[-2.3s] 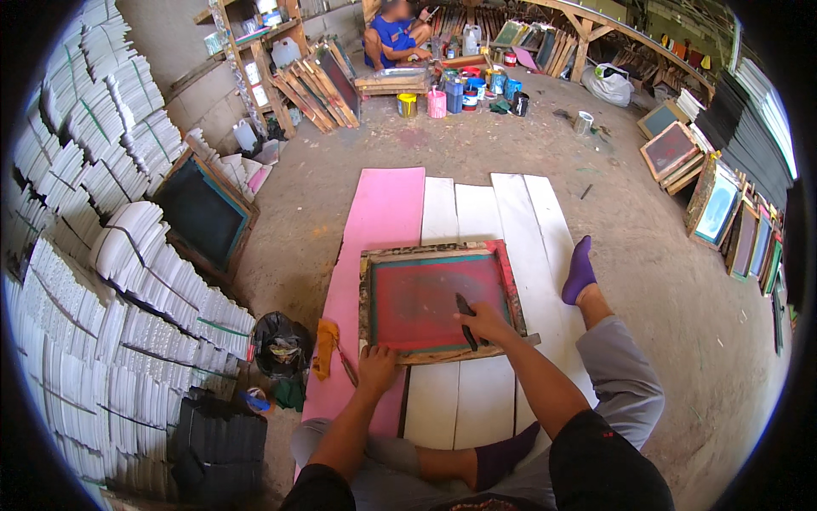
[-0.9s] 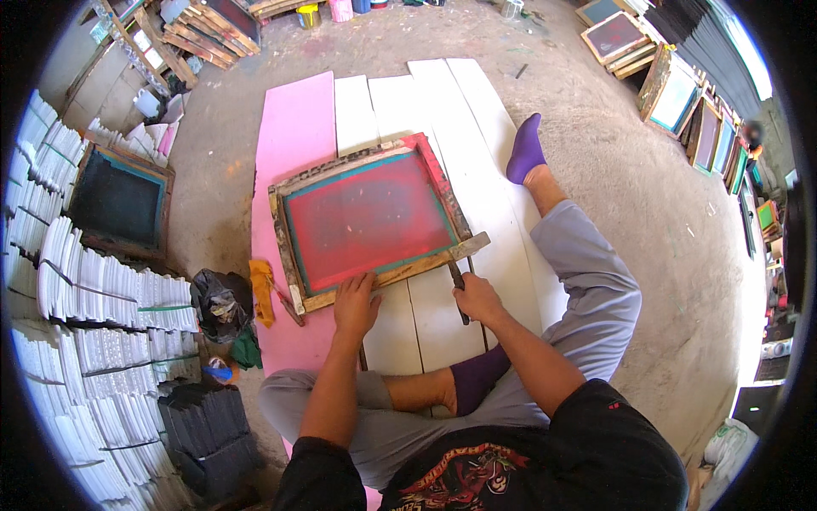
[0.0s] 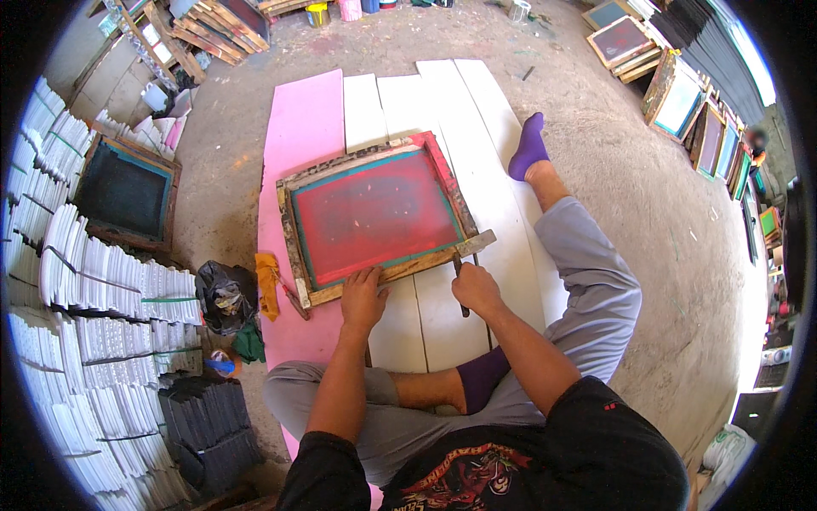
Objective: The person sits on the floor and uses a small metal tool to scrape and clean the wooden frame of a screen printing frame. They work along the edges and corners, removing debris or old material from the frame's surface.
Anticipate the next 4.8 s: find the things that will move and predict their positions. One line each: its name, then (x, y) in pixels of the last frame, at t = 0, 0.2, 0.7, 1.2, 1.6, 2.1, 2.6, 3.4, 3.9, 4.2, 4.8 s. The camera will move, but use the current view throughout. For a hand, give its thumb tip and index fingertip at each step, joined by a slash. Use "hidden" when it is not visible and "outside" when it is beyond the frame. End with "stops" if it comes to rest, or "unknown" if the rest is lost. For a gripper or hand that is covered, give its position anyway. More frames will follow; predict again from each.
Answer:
dark metal pliers: (461, 282) (461, 281) (459, 277) (458, 277) (457, 276) (446, 293) (360, 340) (415, 305) (456, 284) stops
left hand: (386, 290)/(377, 267) (385, 291)/(377, 267) (383, 291)/(376, 268) (382, 287)/(375, 270) (379, 286)/(372, 269) (385, 283)/(377, 266) (335, 328)/(332, 326) (325, 337)/(308, 336) (392, 300)/(382, 275) stops
right hand: (460, 280)/(464, 278) (462, 282)/(465, 276) (456, 283)/(460, 276) (459, 283)/(459, 279) (457, 281)/(458, 281) (436, 300)/(438, 296) (357, 353)/(356, 350) (407, 308)/(410, 304) (454, 285)/(456, 283) stops

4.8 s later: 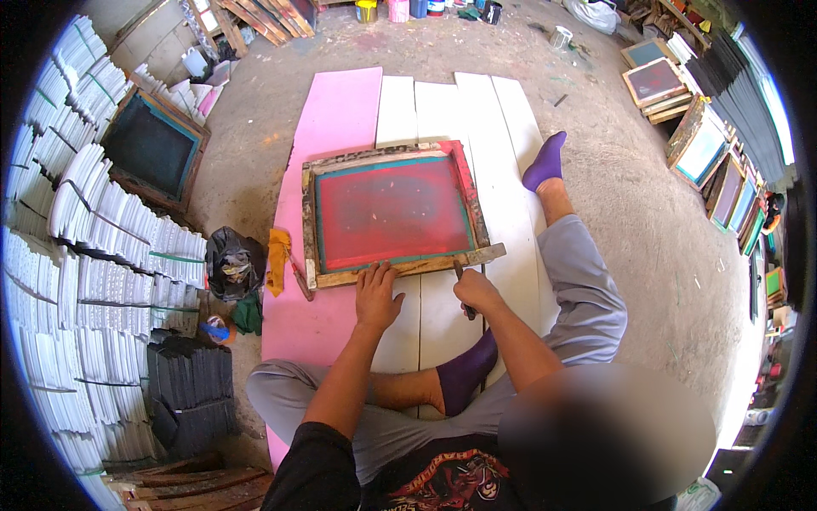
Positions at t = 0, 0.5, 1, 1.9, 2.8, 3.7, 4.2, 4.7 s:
dark metal pliers: (463, 286) (460, 287) (461, 280) (361, 330) (463, 289) (467, 281) (466, 273) (462, 283)
left hand: (400, 296)/(394, 271) (398, 296)/(391, 272) (400, 292)/(393, 270) (331, 297)/(329, 303) (418, 291)/(411, 264) (422, 292)/(416, 263) (421, 292)/(416, 262) (420, 284)/(418, 259)
right hand: (460, 287)/(461, 295) (457, 289)/(464, 284) (462, 289)/(464, 283) (347, 329)/(351, 331) (454, 288)/(460, 290) (467, 280)/(468, 286) (465, 283)/(469, 280) (454, 289)/(457, 286)

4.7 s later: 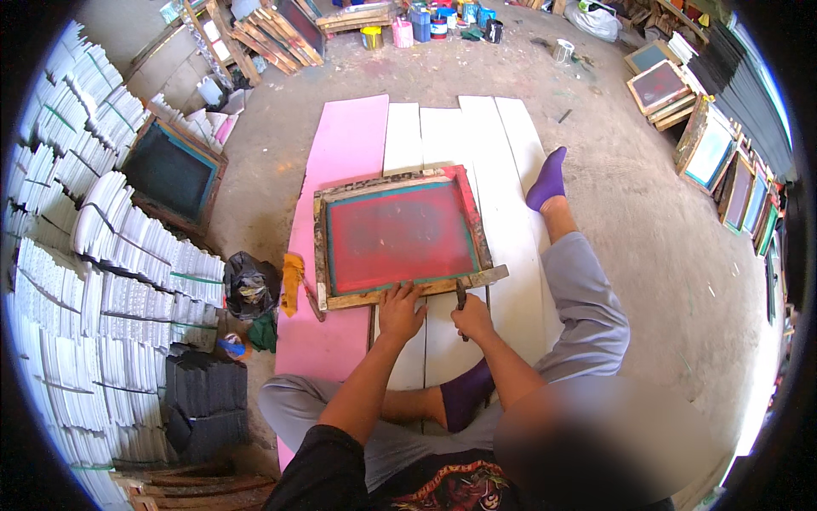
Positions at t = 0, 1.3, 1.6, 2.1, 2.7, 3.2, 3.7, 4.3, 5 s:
dark metal pliers: (462, 307) (439, 324) (456, 311) (453, 305) (454, 304) (454, 299) (455, 299) (435, 326) (367, 355)
left hand: (421, 309)/(418, 285) (368, 329)/(356, 324) (408, 316)/(401, 293) (410, 318)/(401, 293) (412, 318)/(404, 293) (412, 319)/(403, 294) (413, 318)/(404, 294) (407, 319)/(400, 301) (333, 346)/(328, 346)
right hand: (455, 312)/(458, 309) (431, 323)/(437, 323) (451, 311)/(458, 311) (453, 307)/(456, 307) (454, 307)/(457, 308) (452, 306)/(455, 306) (457, 309)/(461, 302) (428, 329)/(429, 327) (355, 358)/(362, 359)

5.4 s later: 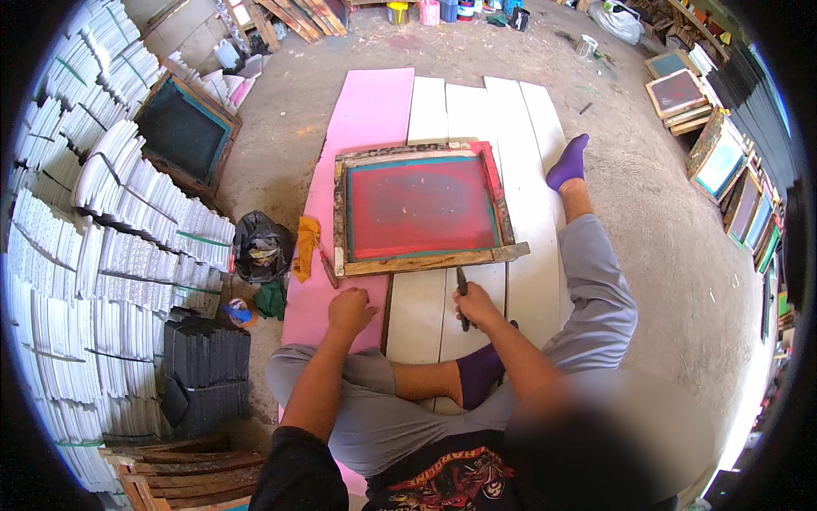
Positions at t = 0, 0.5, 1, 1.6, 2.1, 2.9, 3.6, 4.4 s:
dark metal pliers: (462, 296) (473, 286) (475, 281) (479, 285) (403, 316) (441, 304) (489, 279) (481, 285)
left hand: (375, 314)/(365, 302) (417, 297)/(413, 275) (418, 298)/(414, 282) (419, 298)/(415, 281) (379, 302)/(375, 301) (364, 311)/(350, 307) (420, 296)/(411, 296) (414, 289)/(408, 269)
right hand: (452, 293)/(459, 296) (465, 285)/(473, 284) (475, 284)/(479, 284) (472, 290)/(474, 289) (402, 324)/(406, 324) (431, 303)/(432, 303) (483, 280)/(491, 279) (477, 293)/(483, 285)

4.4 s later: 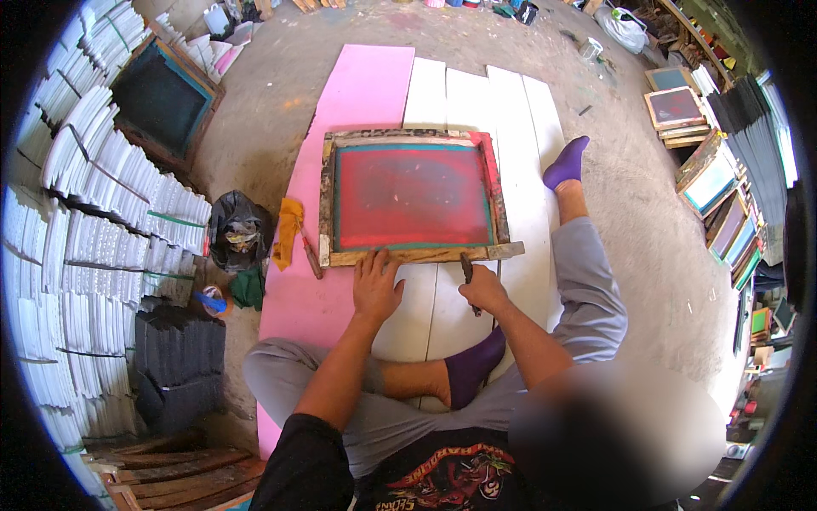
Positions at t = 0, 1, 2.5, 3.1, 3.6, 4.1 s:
dark metal pliers: (470, 280) (364, 319) (474, 269) (461, 273) (378, 306) (362, 316)
left hand: (401, 281)/(397, 260) (327, 295)/(322, 301) (399, 289)/(394, 274) (395, 287)/(391, 274) (360, 279)/(354, 278) (333, 295)/(321, 299)
right hand: (465, 288)/(471, 280) (353, 321)/(364, 324) (474, 273)/(477, 275) (457, 286)/(462, 277) (373, 318)/(381, 312) (353, 319)/(359, 321)

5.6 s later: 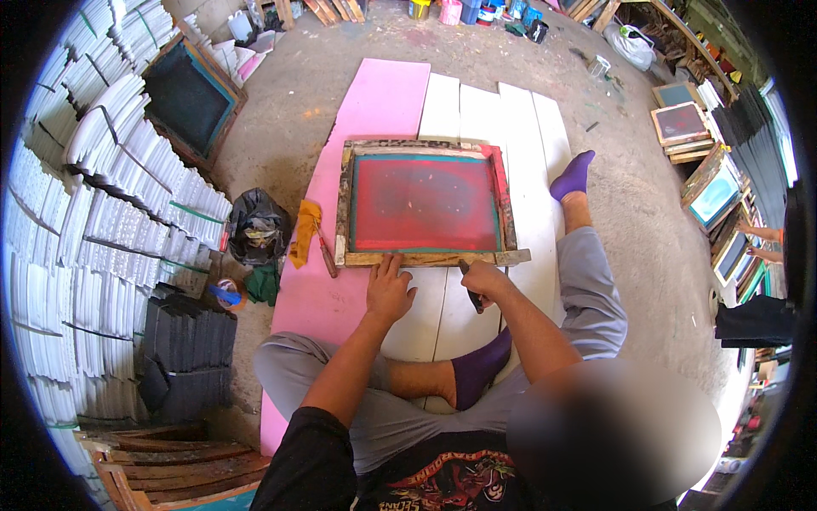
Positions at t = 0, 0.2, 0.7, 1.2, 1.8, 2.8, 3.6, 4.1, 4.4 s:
dark metal pliers: (471, 285) (473, 285) (472, 284) (448, 300) (377, 323) (464, 282) (470, 277) (460, 277) (452, 285)
left hand: (413, 291)/(408, 280) (415, 291)/(409, 280) (415, 292)/(409, 282) (411, 286)/(409, 276) (339, 304)/(331, 301) (399, 298)/(396, 283) (404, 295)/(400, 283) (398, 297)/(394, 285) (398, 293)/(396, 280)
right hand: (469, 282)/(471, 290) (471, 279)/(472, 287) (468, 293)/(475, 286) (443, 309)/(446, 303) (369, 323)/(379, 326) (458, 279)/(467, 284) (472, 283)/(471, 276) (460, 289)/(465, 280) (448, 297)/(455, 286)

